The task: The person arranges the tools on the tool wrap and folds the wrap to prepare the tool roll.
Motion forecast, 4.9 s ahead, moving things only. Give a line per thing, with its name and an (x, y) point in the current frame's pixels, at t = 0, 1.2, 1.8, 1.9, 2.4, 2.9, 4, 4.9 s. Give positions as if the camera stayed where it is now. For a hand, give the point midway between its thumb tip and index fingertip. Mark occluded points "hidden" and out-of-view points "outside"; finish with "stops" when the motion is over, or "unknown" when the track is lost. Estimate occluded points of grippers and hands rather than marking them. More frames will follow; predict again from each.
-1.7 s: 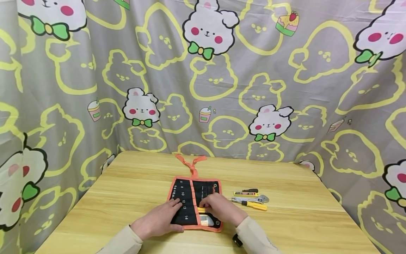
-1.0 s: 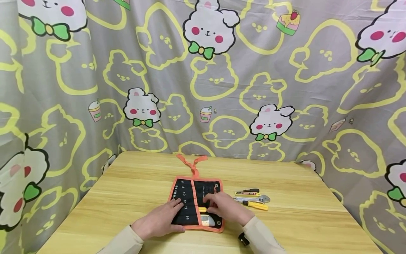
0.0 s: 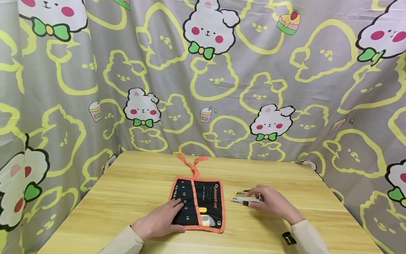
yellow-handled screwdriver with black collar: (247, 204) (252, 207) (251, 206) (251, 204) (244, 204) (232, 199) (216, 202) (207, 202)
right hand: (249, 203) (261, 211) (260, 208) (259, 208) (253, 208) (241, 201) (224, 204) (215, 207)

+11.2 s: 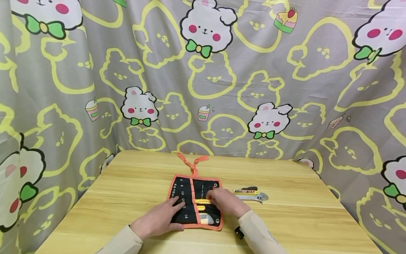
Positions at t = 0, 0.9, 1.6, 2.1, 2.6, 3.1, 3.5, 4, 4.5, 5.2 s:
right hand: (208, 203) (201, 203) (202, 204) (202, 204) (205, 199) (227, 198) (244, 201) (253, 201) (256, 201) (259, 205)

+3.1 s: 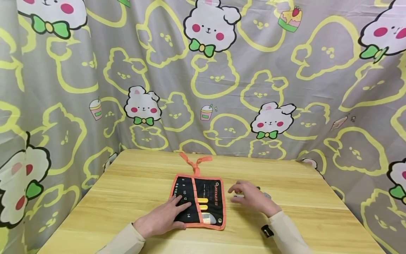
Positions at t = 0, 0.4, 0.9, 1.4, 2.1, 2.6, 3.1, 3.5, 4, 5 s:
silver adjustable wrench: (266, 195) (266, 195) (266, 195) (253, 197) (252, 199) (254, 201) (251, 199) (246, 195) (237, 195) (223, 194)
right hand: (230, 197) (247, 201) (256, 201) (259, 201) (261, 205) (263, 207) (260, 204) (254, 200) (244, 200) (232, 199)

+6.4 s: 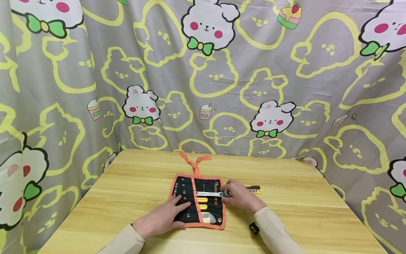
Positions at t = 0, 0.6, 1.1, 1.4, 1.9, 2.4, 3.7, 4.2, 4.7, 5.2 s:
silver adjustable wrench: (213, 194) (209, 194) (208, 194) (208, 194) (207, 194) (205, 194) (202, 194) stops
right hand: (221, 197) (217, 197) (215, 197) (220, 196) (224, 196) (221, 196) (214, 195) (212, 195) stops

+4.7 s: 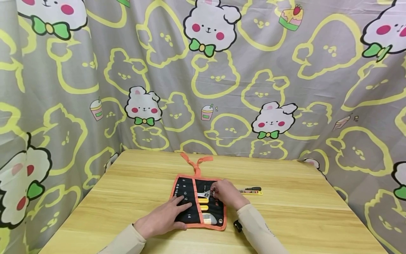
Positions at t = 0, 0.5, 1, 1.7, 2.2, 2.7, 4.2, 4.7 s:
yellow utility knife: (250, 193) (250, 193) (250, 193) (250, 193) (250, 193) (250, 193) (246, 197) (243, 198)
right hand: (212, 195) (211, 195) (208, 194) (207, 194) (219, 190) (242, 192) (253, 201) (251, 200)

